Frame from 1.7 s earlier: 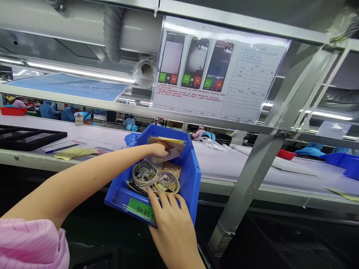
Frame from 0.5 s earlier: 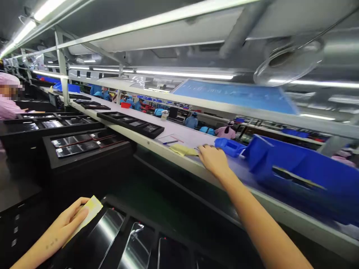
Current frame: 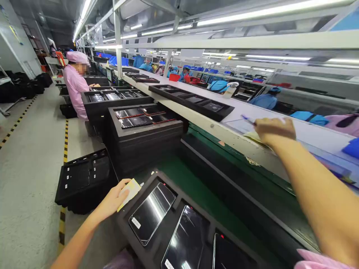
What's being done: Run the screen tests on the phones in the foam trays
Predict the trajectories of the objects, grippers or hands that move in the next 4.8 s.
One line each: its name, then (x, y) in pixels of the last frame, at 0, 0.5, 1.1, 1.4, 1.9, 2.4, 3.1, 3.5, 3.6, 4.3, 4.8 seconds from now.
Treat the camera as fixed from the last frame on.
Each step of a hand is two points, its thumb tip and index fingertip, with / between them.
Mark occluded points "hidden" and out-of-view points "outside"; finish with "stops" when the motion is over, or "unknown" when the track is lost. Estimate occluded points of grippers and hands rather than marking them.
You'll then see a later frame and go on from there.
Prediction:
yellow label sheet: (129, 194) (160, 203) (156, 201) (160, 214) (159, 214) (159, 213) (158, 212) stops
pen with blue cap: (251, 121) (207, 201) (184, 189) (178, 190) (177, 196) stops
left hand: (131, 188)/(135, 183) (155, 200)/(161, 197) (159, 224)/(160, 207) (161, 232)/(163, 214) (155, 222)/(160, 211) (155, 222)/(159, 211) (155, 220)/(159, 211) stops
right hand: (254, 123)/(251, 127) (187, 177)/(179, 179) (158, 177)/(162, 183) (154, 184)/(162, 192) (154, 192)/(161, 199) (153, 192)/(161, 199) (155, 191)/(162, 197) stops

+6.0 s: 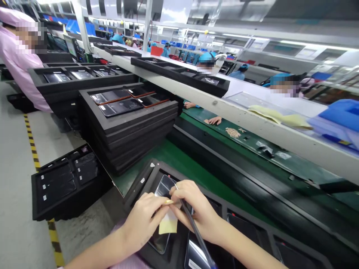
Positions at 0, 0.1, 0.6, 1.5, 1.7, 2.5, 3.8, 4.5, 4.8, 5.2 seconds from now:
yellow label sheet: (168, 217) (166, 213) (162, 218) (164, 213) (161, 226) (127, 206) (154, 166) (303, 110) (286, 112) (286, 112)
pen with blue cap: (195, 232) (197, 228) (192, 240) (193, 242) (192, 241) (197, 233) (240, 209) outside outside outside
small white sticker: hidden (168, 202) hidden hidden (164, 214) (167, 206) hidden hidden (161, 204) (161, 204)
left hand: (168, 204)/(173, 205) (164, 203)/(174, 201) (159, 206)/(166, 212) (166, 216)/(165, 223) (166, 217)/(165, 224) (130, 193)/(130, 203) (171, 161)/(166, 170) outside/(357, 78) (334, 165)/(338, 161) (220, 259)/(222, 242)
right hand: (173, 203)/(173, 204) (172, 204)/(172, 200) (167, 207)/(164, 207) (165, 215)/(164, 211) (165, 214)/(164, 212) (169, 204)/(170, 209) (225, 172)/(228, 178) outside outside outside

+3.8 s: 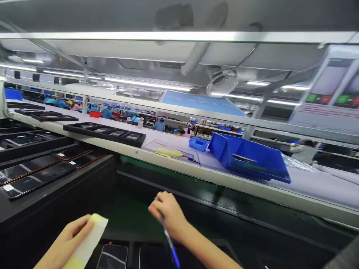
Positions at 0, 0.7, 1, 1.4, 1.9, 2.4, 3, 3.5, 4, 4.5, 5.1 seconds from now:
yellow label sheet: (87, 241) (174, 152) (169, 155) stops
pen with blue cap: (169, 241) (214, 162) (215, 167) stops
left hand: (97, 223)/(97, 238) (184, 142)/(179, 138) (183, 181)/(186, 178) outside outside outside outside outside outside outside outside
right hand: (149, 210)/(153, 215) (213, 167)/(217, 163) (248, 229)/(242, 213) outside outside outside/(238, 268) outside outside outside outside outside

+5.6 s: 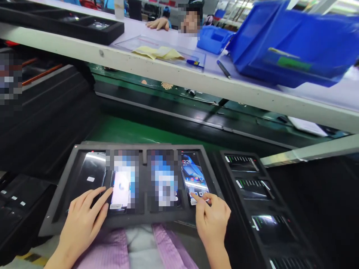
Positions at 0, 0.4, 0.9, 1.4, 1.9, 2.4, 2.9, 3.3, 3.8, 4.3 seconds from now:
left hand: (104, 204)/(111, 190) (100, 203)/(112, 193) (101, 205)/(115, 196) (103, 204)/(116, 193) (102, 202)/(115, 190) (103, 204)/(115, 190) (102, 205)/(115, 196) (102, 209)/(115, 201) (103, 205)/(115, 199) (103, 203)/(115, 192)
right hand: (203, 202)/(193, 196) (178, 199)/(167, 191) (147, 199)/(141, 190) (134, 201)/(130, 193) (183, 201)/(175, 193) (215, 200)/(206, 194) (149, 202)/(139, 195) (137, 202)/(127, 198) (135, 197)/(129, 197) (128, 201)/(124, 193)

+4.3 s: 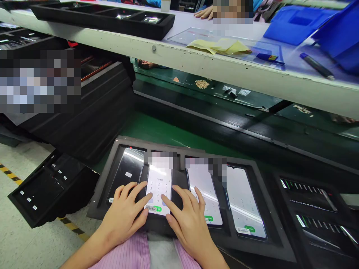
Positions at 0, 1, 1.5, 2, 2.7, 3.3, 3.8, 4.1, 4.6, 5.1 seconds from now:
left hand: (143, 204)/(153, 195) (153, 209)/(161, 203) (214, 229)/(203, 215) (212, 224)/(206, 214) (209, 219)/(204, 206) (214, 226)/(206, 214) (258, 249)/(244, 223) (263, 255)/(248, 223) (268, 256)/(253, 224) (267, 252)/(249, 225)
right hand: (170, 210)/(162, 198) (238, 223)/(217, 204) (246, 228)/(224, 216) (247, 226)/(224, 213) (240, 226)/(220, 212) (254, 229)/(232, 212) (295, 245)/(267, 227) (297, 246)/(270, 229) (299, 247)/(270, 229) (293, 244)/(269, 229)

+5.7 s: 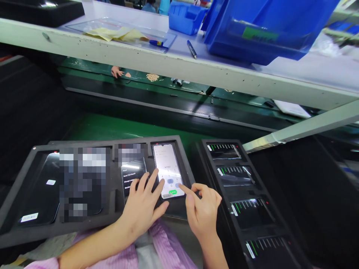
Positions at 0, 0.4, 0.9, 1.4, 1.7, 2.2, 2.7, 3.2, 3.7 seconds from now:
left hand: (166, 199)/(164, 182) (167, 201)/(165, 189) (153, 208)/(156, 193) (65, 197)/(72, 184) (65, 197)/(77, 185) (67, 198)/(81, 188) (67, 198)/(79, 185) (60, 180)/(76, 170) (72, 169)/(87, 166)
right hand: (190, 195)/(180, 186) (188, 193)/(178, 185) (181, 191)/(172, 183) (168, 182)/(161, 177) (145, 186)/(137, 181) (140, 184)/(135, 177) (171, 175)/(166, 174) (173, 159)/(166, 157) (158, 157)/(154, 156)

